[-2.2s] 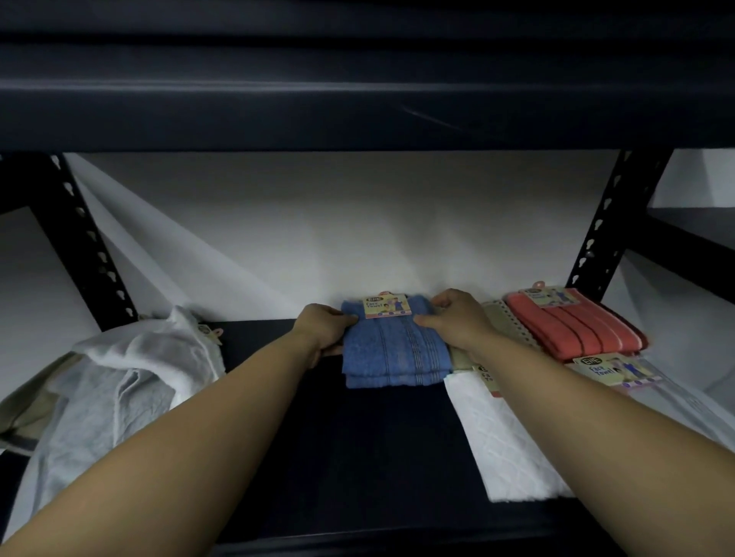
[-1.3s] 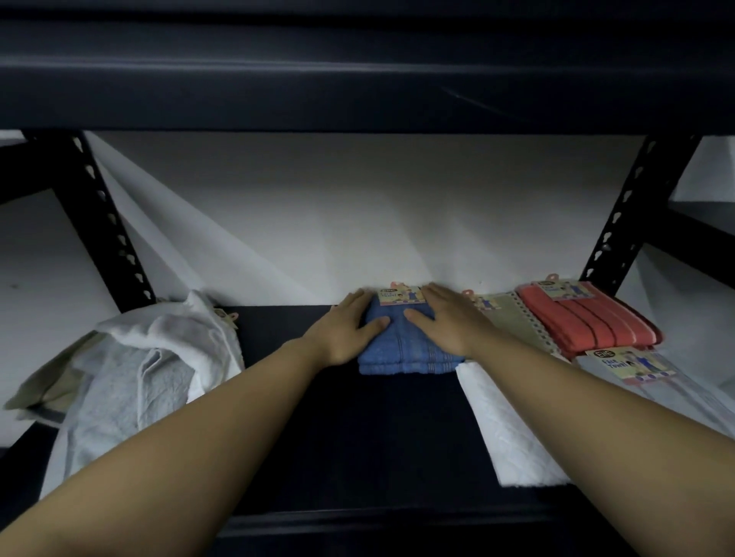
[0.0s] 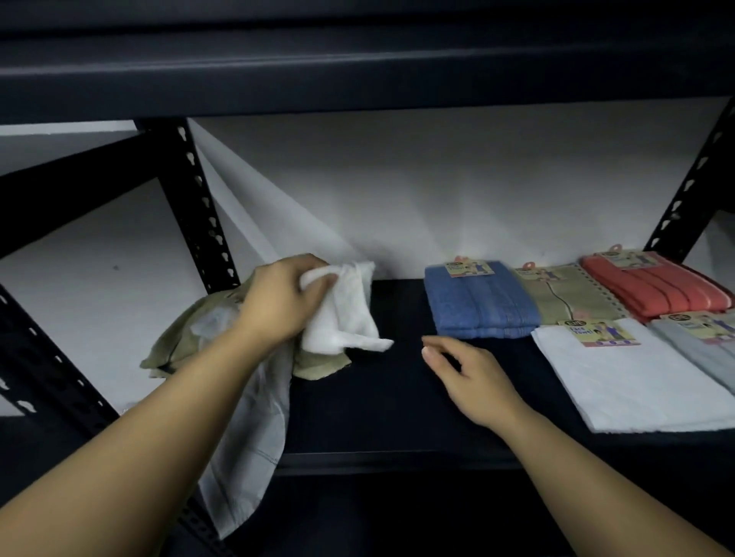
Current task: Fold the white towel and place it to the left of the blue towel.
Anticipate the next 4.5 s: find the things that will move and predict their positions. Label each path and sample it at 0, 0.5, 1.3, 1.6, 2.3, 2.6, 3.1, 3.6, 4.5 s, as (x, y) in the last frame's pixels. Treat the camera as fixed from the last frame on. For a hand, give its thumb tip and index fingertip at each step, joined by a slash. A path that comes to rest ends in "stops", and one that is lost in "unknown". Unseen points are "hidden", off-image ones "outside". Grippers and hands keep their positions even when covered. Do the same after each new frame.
white towel: (341, 308) (407, 420) (452, 427) (512, 463) (565, 530) (531, 464) (461, 416) (449, 326) (421, 406)
left hand: (330, 273)/(333, 278) (417, 367)/(400, 346) (439, 383)/(420, 355) (482, 340)/(459, 289) (553, 393)/(539, 365) (538, 348)/(503, 338) (397, 293)/(397, 296) (330, 270)/(324, 281) (351, 399)/(346, 375)
right hand: (427, 350)/(420, 337) (416, 369)/(416, 354) (471, 363)/(473, 372) (511, 354)/(508, 357) (563, 416)/(562, 399) (544, 482)/(543, 462) (579, 466)/(602, 463) (579, 306)/(577, 309) (488, 390)/(493, 375)

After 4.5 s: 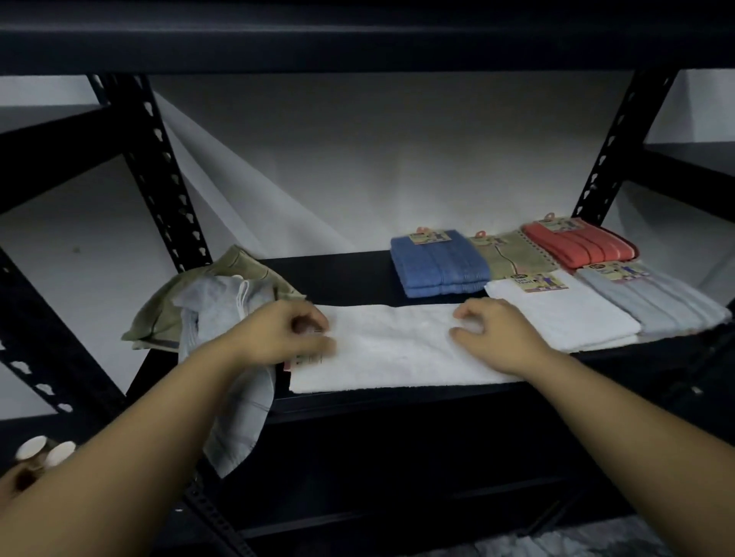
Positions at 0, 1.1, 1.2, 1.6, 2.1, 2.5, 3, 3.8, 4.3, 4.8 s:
left hand: (335, 346)/(328, 329) (336, 314)/(327, 312) (326, 310)/(316, 312) (311, 309)/(299, 309) (298, 303)/(297, 314) (292, 305)/(295, 310) (293, 308)/(301, 313) (333, 329)/(315, 318) (336, 328)/(316, 313) (353, 331)/(325, 307)
right hand: (450, 331)/(454, 320) (462, 302)/(453, 298) (469, 305)/(463, 303) (465, 304)/(463, 302) (465, 302)/(473, 302) (463, 304)/(475, 300) (472, 299)/(477, 311) (391, 337)/(404, 304) (455, 316)/(474, 305) (459, 309)/(468, 309)

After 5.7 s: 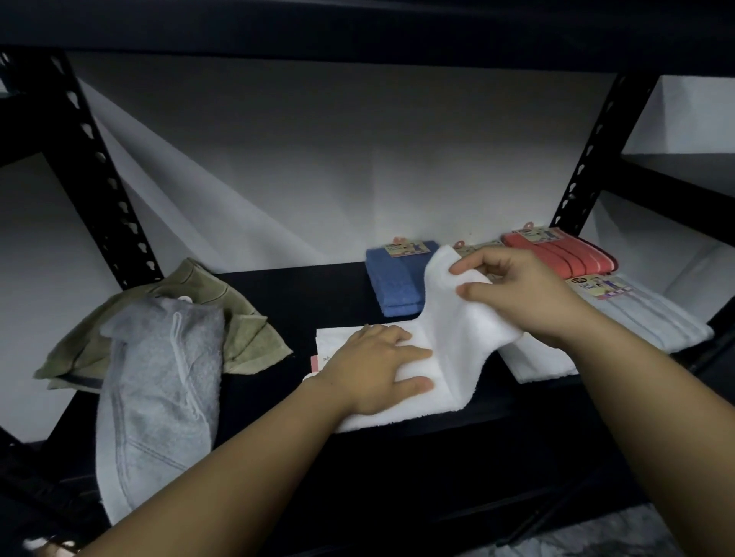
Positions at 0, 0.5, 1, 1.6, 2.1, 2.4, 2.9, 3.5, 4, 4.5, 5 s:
white towel: (436, 350) (383, 382) (372, 374) (374, 373) (378, 372) (378, 372) (388, 377) (426, 359) (514, 342) (533, 319) (527, 327)
left hand: (429, 380)/(429, 348) (348, 424)/(331, 337) (343, 437)/(315, 315) (349, 404)/(329, 331) (348, 422)/(324, 330) (348, 422)/(327, 332) (307, 376)/(330, 336) (390, 331)/(388, 327) (493, 309)/(498, 299) (505, 302)/(499, 302) (497, 315)/(486, 311)
right hand: (461, 290)/(452, 273) (344, 352)/(344, 322) (312, 382)/(321, 332) (369, 364)/(387, 324) (333, 364)/(339, 325) (354, 361)/(370, 319) (350, 437)/(342, 372) (474, 311)/(464, 326) (556, 308)/(545, 295) (572, 290)/(576, 272) (560, 303)/(564, 284)

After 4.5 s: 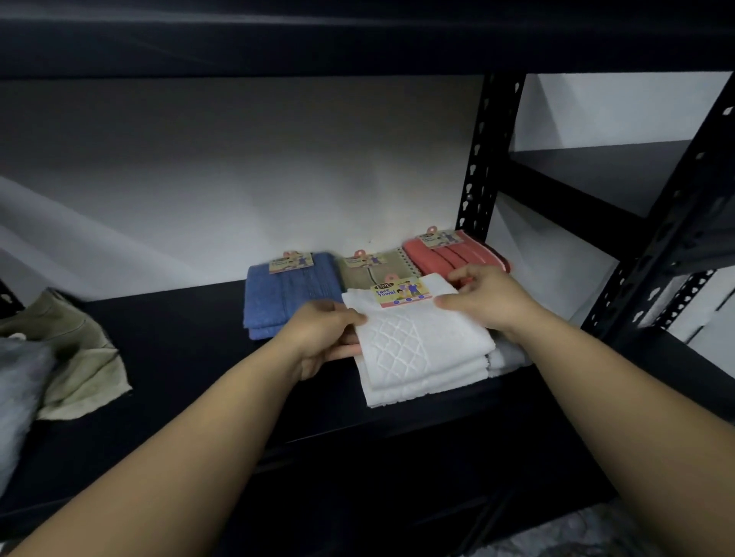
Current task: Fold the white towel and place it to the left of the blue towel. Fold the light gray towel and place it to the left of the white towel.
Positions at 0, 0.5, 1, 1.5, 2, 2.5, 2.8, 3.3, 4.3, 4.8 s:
white towel: (417, 331) (415, 339) (415, 347) (417, 339) stops
light gray towel: (17, 396) (17, 396) (17, 396) (17, 396) (17, 396) outside outside (146, 466) (190, 446) (233, 437)
left hand: (364, 319)/(365, 318) (360, 332)/(354, 328) (373, 329)/(358, 300) (285, 375)/(279, 347) (121, 391)/(109, 370) (10, 374)/(0, 366) outside (161, 393)/(162, 375) (172, 382)/(167, 348) (146, 382)/(184, 310)
right hand: (434, 301)/(444, 280) (427, 315)/(437, 294) (412, 318)/(422, 287) (313, 341)/(327, 319) (208, 386)/(226, 349) (210, 388)/(231, 352) (210, 384)/(232, 353) (237, 344)/(241, 354) (225, 391)/(232, 367) (231, 350)/(228, 335)

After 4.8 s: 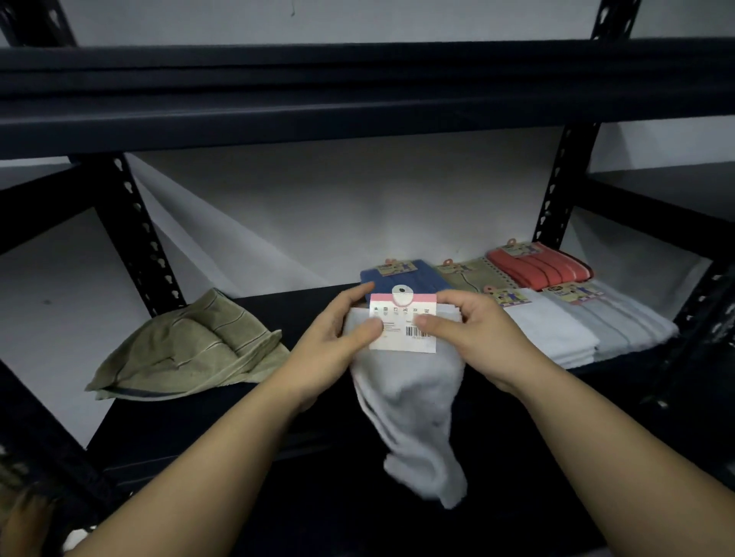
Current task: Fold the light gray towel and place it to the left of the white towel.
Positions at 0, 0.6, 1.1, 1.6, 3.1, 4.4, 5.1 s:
light gray towel: (408, 390) (415, 415) (383, 369) (370, 370) (371, 369) (339, 369) (344, 372)
left hand: (389, 330)/(380, 289) (412, 339)/(388, 339) (383, 274)/(365, 282) (285, 303)/(284, 303) (337, 368)/(327, 345) (448, 368)/(439, 362) (463, 383)/(455, 377)
right hand: (418, 319)/(413, 308) (419, 348)/(413, 326) (424, 469)/(426, 456) (458, 386)/(457, 380) (404, 341)/(407, 325) (454, 376)/(463, 374) (470, 386)/(463, 376)

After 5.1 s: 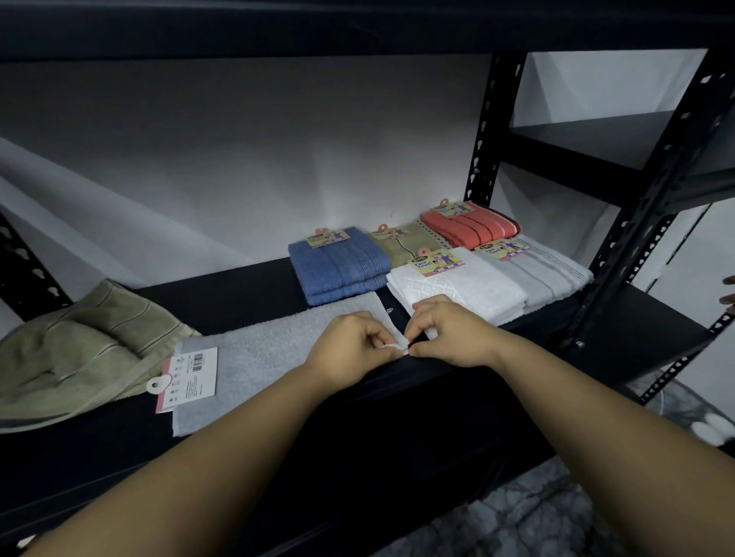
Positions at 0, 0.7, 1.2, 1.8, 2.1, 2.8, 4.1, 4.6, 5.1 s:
light gray towel: (276, 358) (274, 358) (274, 357) (298, 353) (293, 356) (299, 350) (306, 348) (343, 327) (298, 356)
left hand: (402, 353)/(394, 348) (395, 347)/(401, 343) (385, 356)/(388, 346) (291, 397)/(296, 377) (253, 408)/(259, 390) (231, 354)/(228, 336) (273, 368)/(294, 343) (335, 359)/(346, 331) (258, 395)/(257, 342)
right hand: (410, 354)/(403, 345) (407, 346)/(403, 348) (403, 345)/(410, 350) (402, 345)/(400, 336) (403, 345)/(394, 340) (242, 355)/(250, 325) (347, 300)/(363, 293) (363, 273)/(355, 258) (290, 306)/(271, 289)

